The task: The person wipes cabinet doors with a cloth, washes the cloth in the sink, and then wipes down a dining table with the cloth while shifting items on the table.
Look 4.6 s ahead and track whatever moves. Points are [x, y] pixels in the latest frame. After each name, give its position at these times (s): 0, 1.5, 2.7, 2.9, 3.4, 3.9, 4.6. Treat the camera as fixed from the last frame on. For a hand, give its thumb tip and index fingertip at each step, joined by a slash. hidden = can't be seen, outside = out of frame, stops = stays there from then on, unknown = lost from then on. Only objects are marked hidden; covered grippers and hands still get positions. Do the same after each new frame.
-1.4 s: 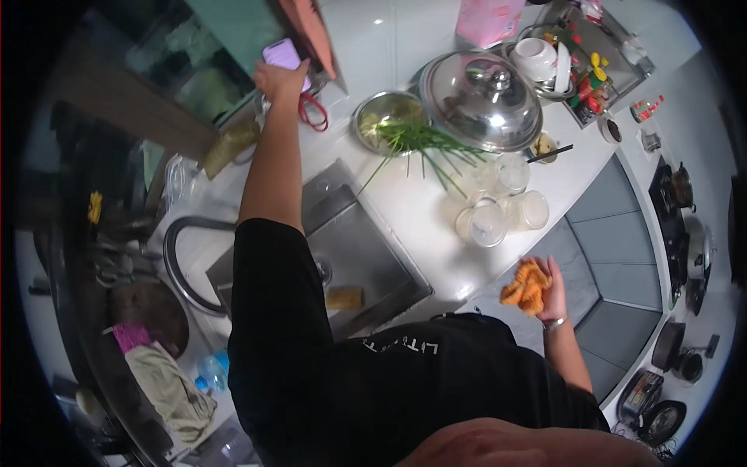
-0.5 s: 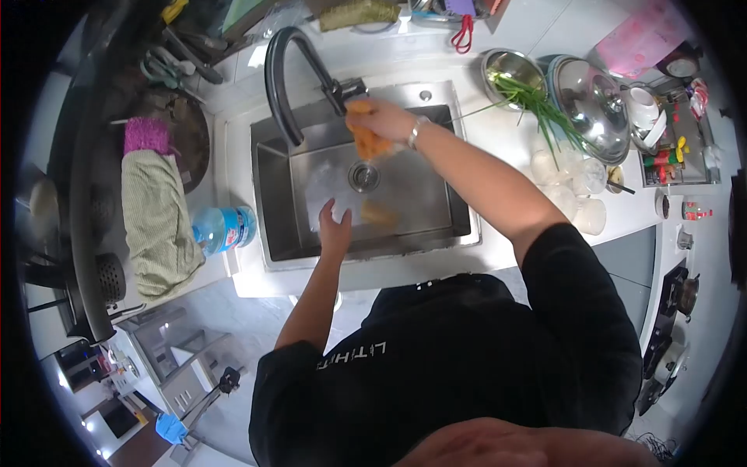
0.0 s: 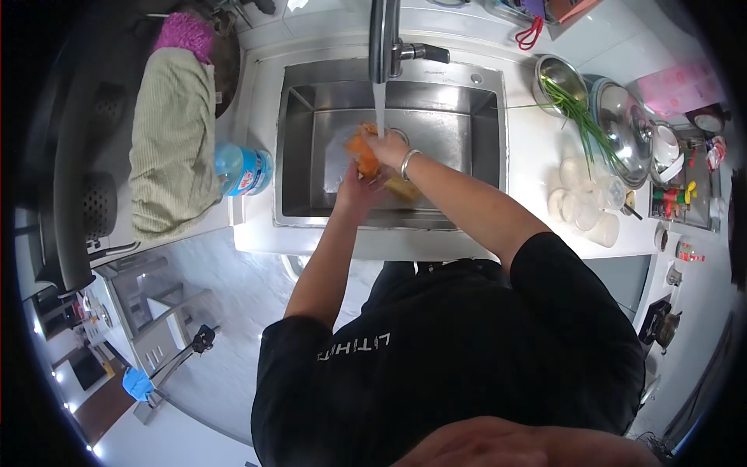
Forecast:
orange cloth: [363, 152] [370, 155] [370, 167] [374, 157] [385, 160] [380, 158] [372, 150]
left hand: [356, 164]/[367, 161] [357, 148]/[369, 151] [349, 161]/[359, 157] [364, 157]/[375, 160] [364, 141]/[379, 141] [362, 139]/[379, 139] [362, 148]/[376, 146]
right hand: [365, 132]/[369, 133] [349, 182]/[355, 178] [381, 153]/[377, 152] [367, 154]/[371, 152] [385, 137]/[392, 136] [378, 138]/[391, 137] [349, 176]/[357, 173]

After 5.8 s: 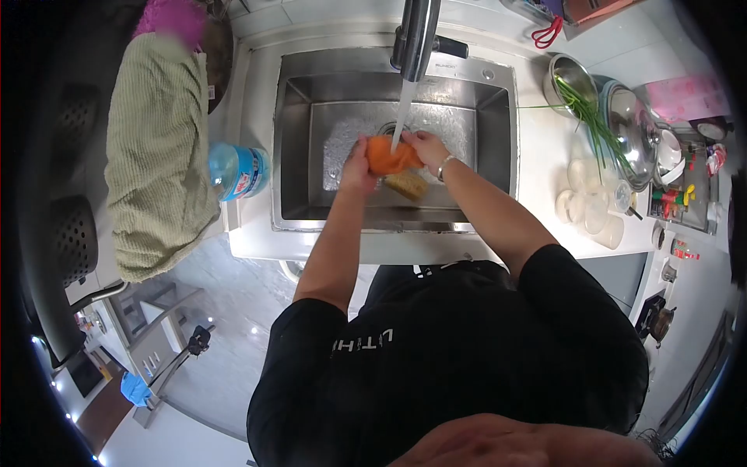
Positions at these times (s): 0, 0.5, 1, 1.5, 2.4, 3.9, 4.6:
orange cloth: [390, 154] [386, 158] [382, 161] [367, 155] [383, 153] [380, 147] [378, 154]
left hand: [361, 135]/[378, 133] [367, 143]/[381, 141] [365, 140]/[381, 142] [337, 147]/[345, 145] [367, 134]/[383, 132] [371, 139]/[385, 141] [368, 151]/[382, 156]
right hand: [403, 135]/[403, 140] [359, 161]/[365, 163] [395, 130]/[390, 144] [378, 156]/[377, 154] [386, 134]/[391, 137] [367, 166]/[374, 165] [373, 155]/[376, 152]

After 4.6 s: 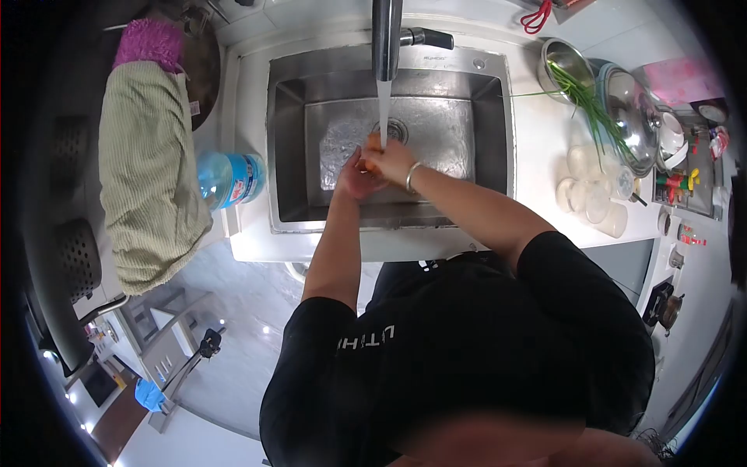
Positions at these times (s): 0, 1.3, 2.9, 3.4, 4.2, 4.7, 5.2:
orange cloth: [371, 152] [377, 152] [395, 156] [464, 157] [465, 145] [465, 138] [471, 129]
left hand: [361, 150]/[376, 153] [366, 141]/[385, 146] [378, 141]/[392, 143] [456, 133]/[470, 144] [448, 177]/[443, 173] [470, 152]/[473, 159] [484, 153]/[482, 154]
right hand: [364, 154]/[368, 151] [357, 178]/[367, 172] [449, 164]/[449, 150] [476, 126]/[454, 135] [432, 128]/[432, 133] [464, 139]/[450, 132] [468, 104]/[460, 116]

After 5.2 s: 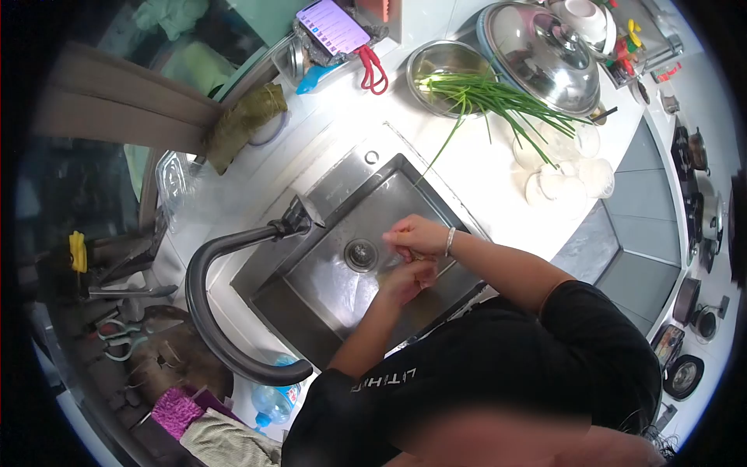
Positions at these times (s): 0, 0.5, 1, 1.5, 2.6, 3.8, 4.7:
orange cloth: [407, 253] [410, 254] [413, 254] [417, 255] [417, 310] [345, 447] outside
left hand: [433, 260]/[433, 260] [434, 246]/[428, 232] [450, 255]/[443, 242] [456, 303]/[442, 300] [455, 359]/[444, 340] outside outside
right hand: [387, 240]/[390, 250] [406, 228]/[397, 226] [417, 233]/[411, 231] [422, 259]/[402, 282] [472, 327]/[467, 326] outside outside

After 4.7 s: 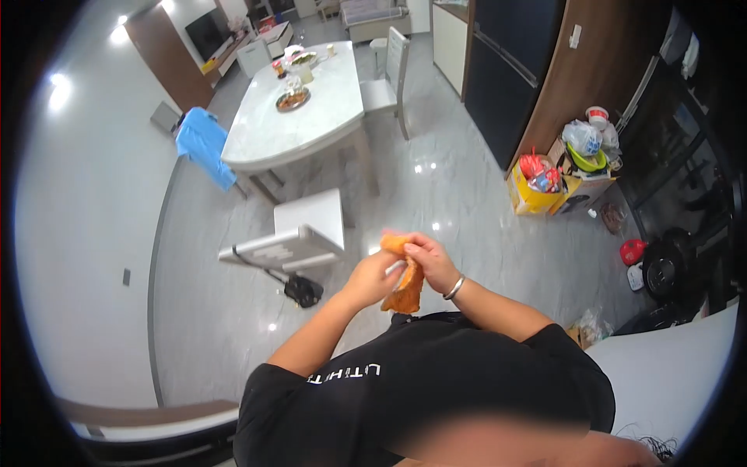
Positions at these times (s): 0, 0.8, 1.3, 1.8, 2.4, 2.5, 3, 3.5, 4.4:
orange cloth: [404, 278] [388, 116] [341, 93] [341, 93] [341, 93] [341, 93] [341, 93] [341, 93] [335, 85]
square plate of green vegetables: [303, 58] [303, 58] [303, 58] [303, 58] [304, 59] [304, 59] [293, 57] [261, 99] [265, 101]
left hand: [400, 277]/[403, 266] [385, 89]/[386, 98] [337, 92]/[326, 94] [327, 96]/[322, 102] [331, 84]/[328, 91] [331, 84]/[328, 91] [331, 92]/[329, 99] [341, 96]/[342, 105] [323, 97]/[324, 105]
right hand: [404, 250]/[398, 251] [388, 81]/[384, 88] [352, 65]/[353, 67] [323, 56]/[322, 59] [313, 58]/[312, 62] [313, 57]/[313, 61] [302, 52]/[303, 56] [269, 91]/[270, 95] [322, 74]/[320, 74]

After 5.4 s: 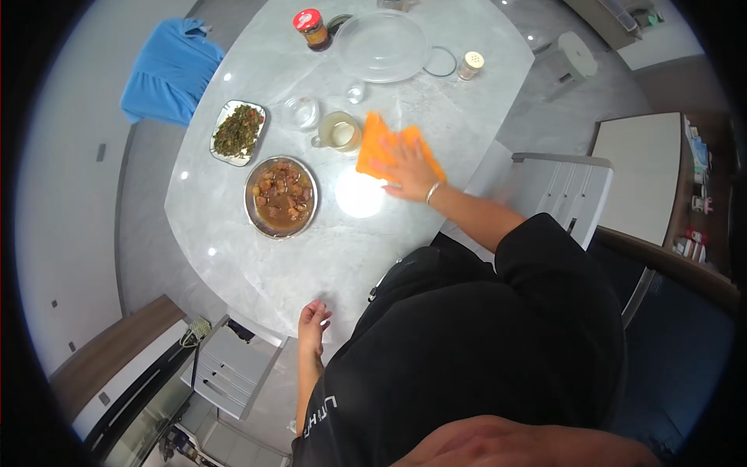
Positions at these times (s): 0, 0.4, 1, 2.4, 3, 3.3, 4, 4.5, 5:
orange cloth: [394, 152] [431, 106] [435, 109] [435, 109] [435, 109] [435, 109] [435, 109] [421, 98] [348, 81]
small clear lid with dark rim: [439, 62] [439, 62] [449, 69] [358, 212] [349, 226] [347, 226] [338, 251] [336, 255] [331, 251]
toothpick holder with cream cap: [470, 65] [470, 65] [470, 65] [406, 69] [366, 134] stops
small clear shot glass: [356, 91] [356, 91] [356, 91] [356, 91] [356, 91] [353, 95] [341, 201] stops
left hand: [321, 304]/[319, 300] [313, 292]/[311, 287] [347, 247]/[340, 243] [353, 219]/[351, 215] [345, 235]/[343, 231] [343, 237]/[341, 233] [335, 260]/[333, 256] [332, 264]/[331, 261] [327, 260]/[326, 257]
right hand: [389, 174]/[380, 149] [426, 117]/[422, 102] [473, 83]/[469, 80] [404, 79]/[398, 54] [378, 132]/[358, 110] [362, 86]/[337, 73] [357, 196]/[329, 183] [420, 125]/[403, 111] [348, 101]/[328, 95]

